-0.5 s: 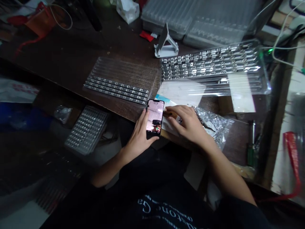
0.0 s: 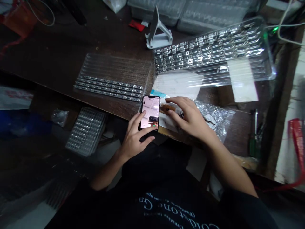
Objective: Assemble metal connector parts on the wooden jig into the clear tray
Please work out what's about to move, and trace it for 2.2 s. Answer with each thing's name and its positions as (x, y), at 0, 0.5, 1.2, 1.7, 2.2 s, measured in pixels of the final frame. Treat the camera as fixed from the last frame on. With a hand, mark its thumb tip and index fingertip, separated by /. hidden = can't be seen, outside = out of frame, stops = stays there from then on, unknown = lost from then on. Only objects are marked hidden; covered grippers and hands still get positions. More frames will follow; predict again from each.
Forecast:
left hand: (153, 135)/(156, 128) (143, 119)/(146, 112) (142, 101)/(146, 102) (146, 109)/(151, 110) (134, 123)/(144, 124)

